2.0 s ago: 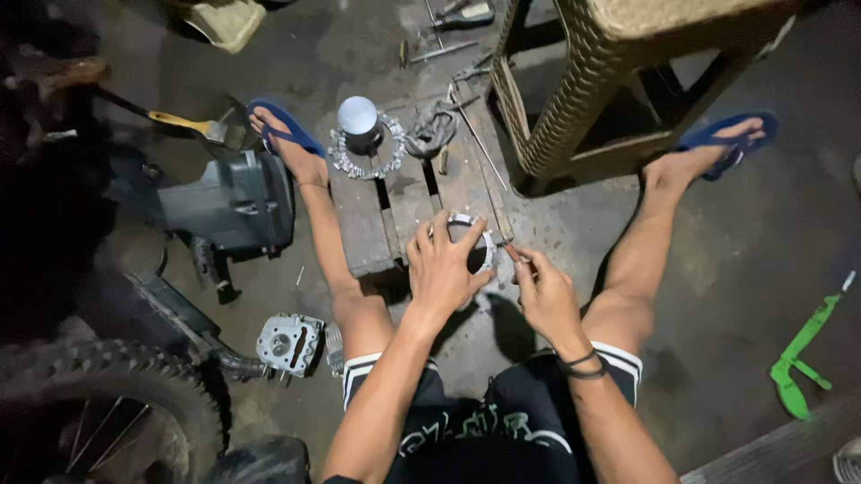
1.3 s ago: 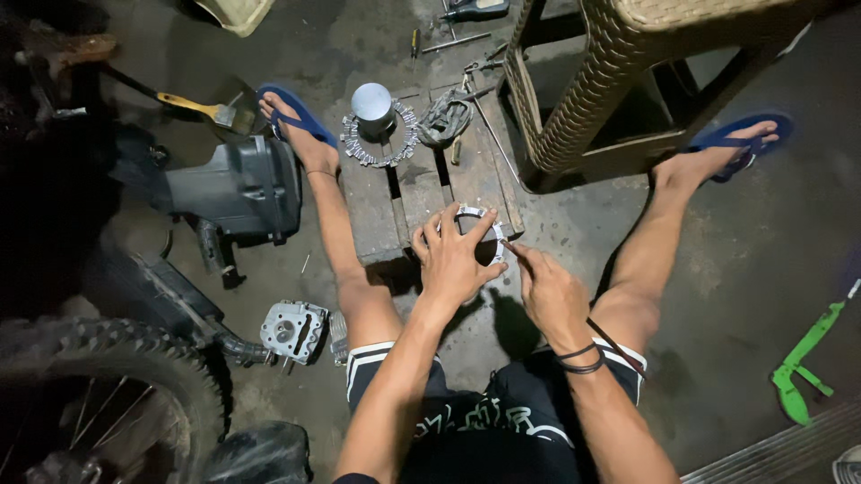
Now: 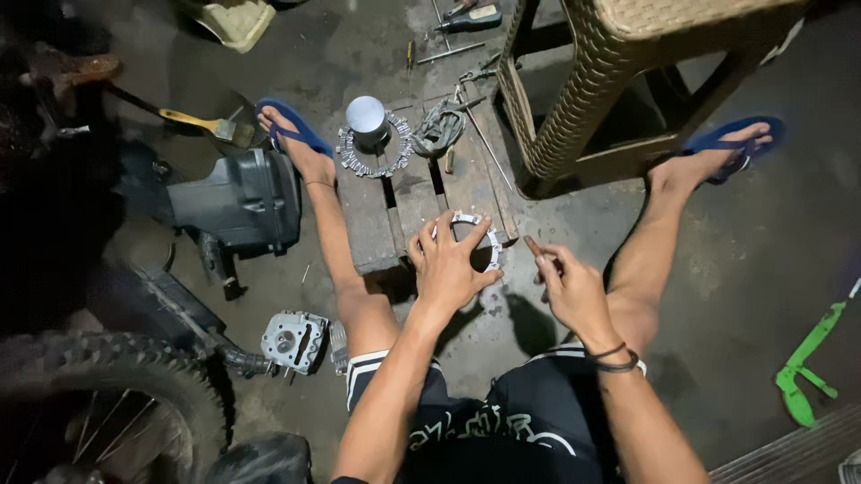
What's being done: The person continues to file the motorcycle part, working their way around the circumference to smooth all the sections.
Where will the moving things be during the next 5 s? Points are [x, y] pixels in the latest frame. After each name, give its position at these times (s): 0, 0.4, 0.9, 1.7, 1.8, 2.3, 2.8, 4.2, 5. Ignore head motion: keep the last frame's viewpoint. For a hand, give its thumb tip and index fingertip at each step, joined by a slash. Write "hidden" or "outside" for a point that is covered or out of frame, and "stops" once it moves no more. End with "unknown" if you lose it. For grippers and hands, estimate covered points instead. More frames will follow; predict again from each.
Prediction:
toothed metal clutch plate ring: [465, 246] [473, 227] stops
long thin rusty file blade: [572, 288] [555, 299] [551, 309] [557, 319] [556, 319] [555, 321] [552, 322] [581, 323] [586, 322]
left hand: [496, 276]/[487, 222] [491, 271]/[502, 216] stops
right hand: [543, 257]/[538, 252] [525, 267]/[517, 246] [511, 270]/[503, 255] [510, 271]/[502, 254] [510, 271]/[502, 255] [510, 275]/[503, 260] [511, 274]/[503, 261] [517, 272]/[507, 262] [518, 275]/[510, 266]

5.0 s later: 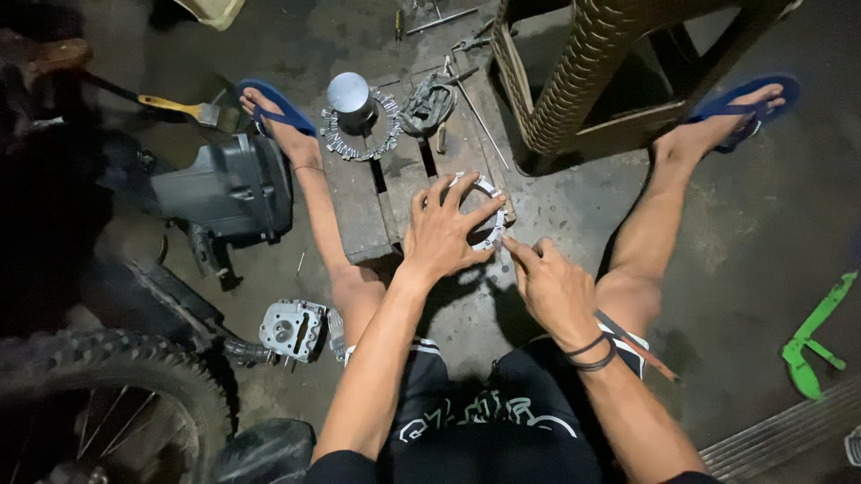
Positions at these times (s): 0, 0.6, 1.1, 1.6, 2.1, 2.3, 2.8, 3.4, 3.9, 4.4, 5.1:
toothed metal clutch plate ring: [470, 212] [469, 214] [469, 213] [468, 212] [469, 213] [468, 213] [468, 213] [468, 212] [468, 214] [477, 208] [471, 237]
long thin rusty file blade: [588, 308] [588, 304] [587, 302] [589, 306] [587, 304] [586, 304] [585, 303] [576, 301] [575, 292] [585, 253] [544, 278]
left hand: [488, 251]/[502, 201] [486, 251]/[501, 200] [487, 251]/[501, 200] [488, 251]/[501, 201] [487, 251]/[501, 201] [487, 251]/[501, 201] [486, 252]/[501, 199] [488, 250]/[501, 201] [488, 252]/[502, 202] [499, 249]/[502, 191] [457, 245]/[465, 189]
right hand: [516, 261]/[507, 251] [516, 259]/[506, 250] [514, 258]/[506, 250] [517, 262]/[506, 250] [514, 256]/[509, 251] [513, 257]/[509, 254] [513, 259]/[506, 248] [516, 257]/[509, 251] [509, 251]/[506, 244] [561, 221]/[563, 199] [518, 225]/[516, 211]

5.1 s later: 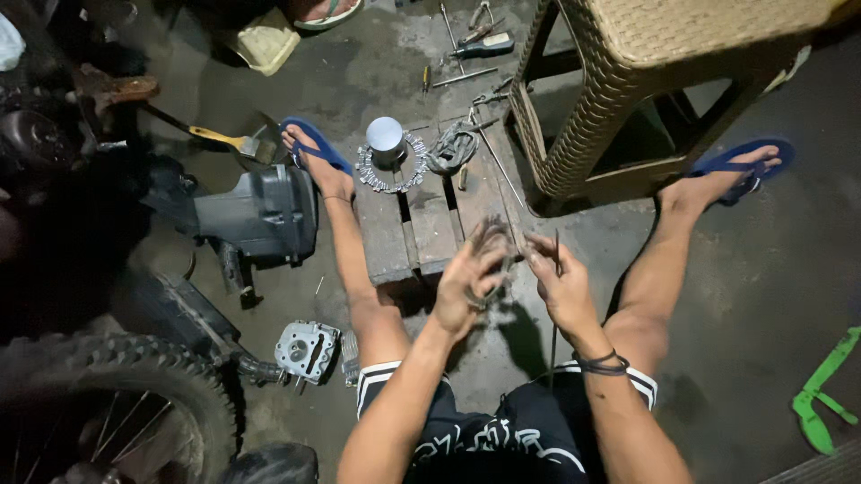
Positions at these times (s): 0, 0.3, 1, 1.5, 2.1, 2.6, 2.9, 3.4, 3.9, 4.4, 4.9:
toothed metal clutch plate ring: [490, 262] [498, 260] [522, 235] [511, 226] [514, 234] [512, 236] [512, 236] [521, 212] [538, 135] [503, 143] [504, 182]
long thin rusty file blade: [556, 307] [553, 304] [575, 290] [564, 254] [564, 271] [563, 279] [554, 291] [580, 262] [637, 178] [601, 157] [603, 199]
left hand: [478, 267]/[486, 219] [464, 240]/[470, 237] [403, 235]/[403, 236] [395, 224]/[385, 216] [397, 220]/[384, 212] [399, 222]/[384, 216] [398, 220]/[386, 216] [415, 205]/[406, 195] [486, 154]/[481, 138] [458, 149]/[461, 148] [461, 169]/[457, 160]
right hand: [532, 255]/[531, 243] [534, 257]/[530, 259] [553, 236]/[548, 234] [542, 232]/[538, 234] [547, 234]/[541, 241] [545, 234]/[540, 241] [544, 236]/[539, 240] [559, 208]/[554, 211] [585, 128]/[583, 124] [540, 126]/[535, 128] [548, 187]/[557, 206]

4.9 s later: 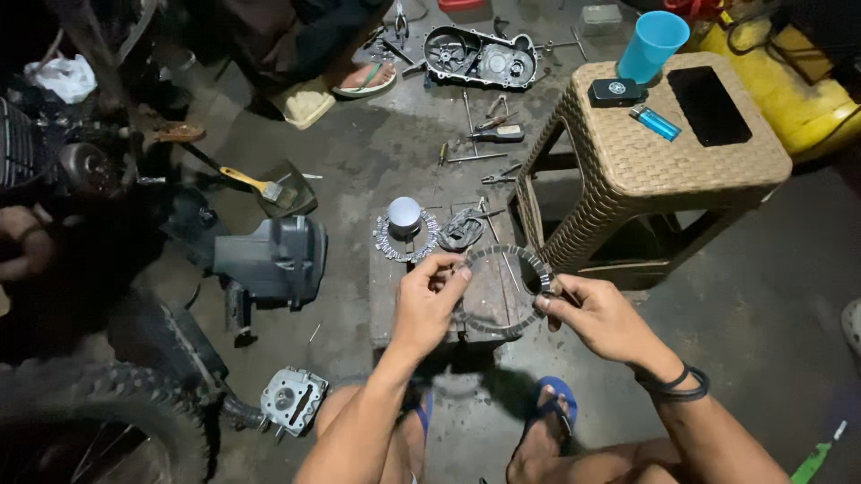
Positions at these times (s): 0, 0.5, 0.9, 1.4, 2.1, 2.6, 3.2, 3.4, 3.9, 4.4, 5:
toothed metal clutch plate ring: [503, 290] [482, 261] [513, 257] [508, 313] [488, 201] [453, 206] [438, 209] [426, 204] [412, 204] [421, 204] [435, 209]
long thin rusty file blade: [588, 320] [561, 283] [589, 293] [581, 305] [538, 293] [564, 269] [536, 239] [519, 296] [499, 312] [496, 315] [490, 308]
left hand: [467, 273]/[464, 264] [441, 233]/[455, 238] [476, 240]/[481, 230] [508, 275]/[505, 280] [517, 254]/[511, 231] [451, 232]/[448, 215] [413, 223]/[416, 212] [402, 222]/[406, 211] [391, 226]/[395, 216] [402, 230]/[408, 223] [409, 224]/[418, 220]
right hand: [541, 301]/[548, 318] [518, 272]/[530, 289] [556, 262]/[551, 264] [540, 281]/[533, 268] [529, 241]/[531, 234] [576, 238]/[536, 250] [528, 245]/[512, 241] [498, 282]/[483, 285] [473, 288]/[477, 306] [467, 280]/[473, 301] [467, 280]/[481, 306]

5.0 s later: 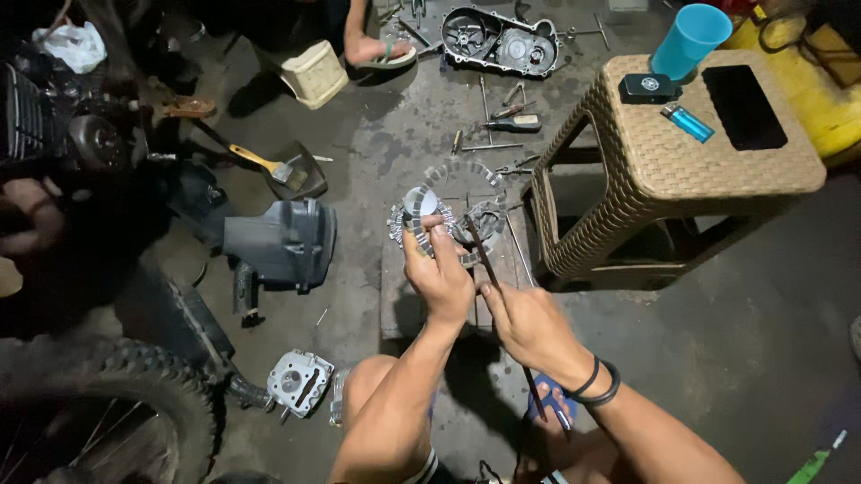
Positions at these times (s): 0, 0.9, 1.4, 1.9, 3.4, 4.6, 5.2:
toothed metal clutch plate ring: [457, 212] [480, 210] [513, 198] [501, 207] [470, 206] [463, 208] [459, 207]
long thin rusty file blade: [509, 316] [545, 268] [569, 271] [567, 260] [531, 265] stops
left hand: [431, 227]/[440, 223] [460, 223]/[454, 212] [484, 252]/[497, 245] [502, 256]/[504, 240] [474, 248]/[468, 238] [473, 247]/[466, 239] [470, 247]/[461, 238]
right hand: [487, 287]/[498, 312] [514, 252]/[511, 257] [545, 240]/[541, 247] [538, 244]/[539, 249] [518, 252]/[511, 252] [516, 260]/[508, 259] [520, 257]/[516, 251]

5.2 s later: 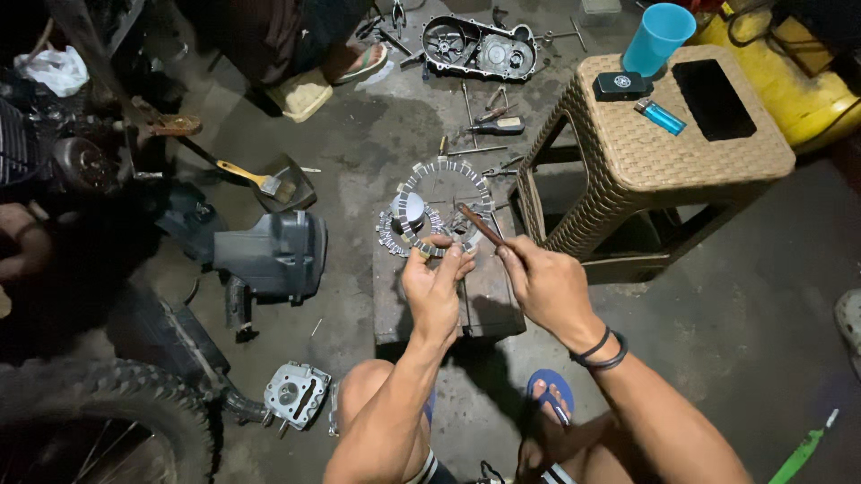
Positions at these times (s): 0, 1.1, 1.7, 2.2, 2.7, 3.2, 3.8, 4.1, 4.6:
right hand: [505, 254]/[501, 249] [489, 263]/[489, 256] [498, 247]/[491, 245] [500, 247]/[498, 242] [498, 250]/[499, 243] [499, 253]/[495, 252] [501, 253]/[495, 253] [500, 253]/[500, 250] [493, 265]/[491, 257]

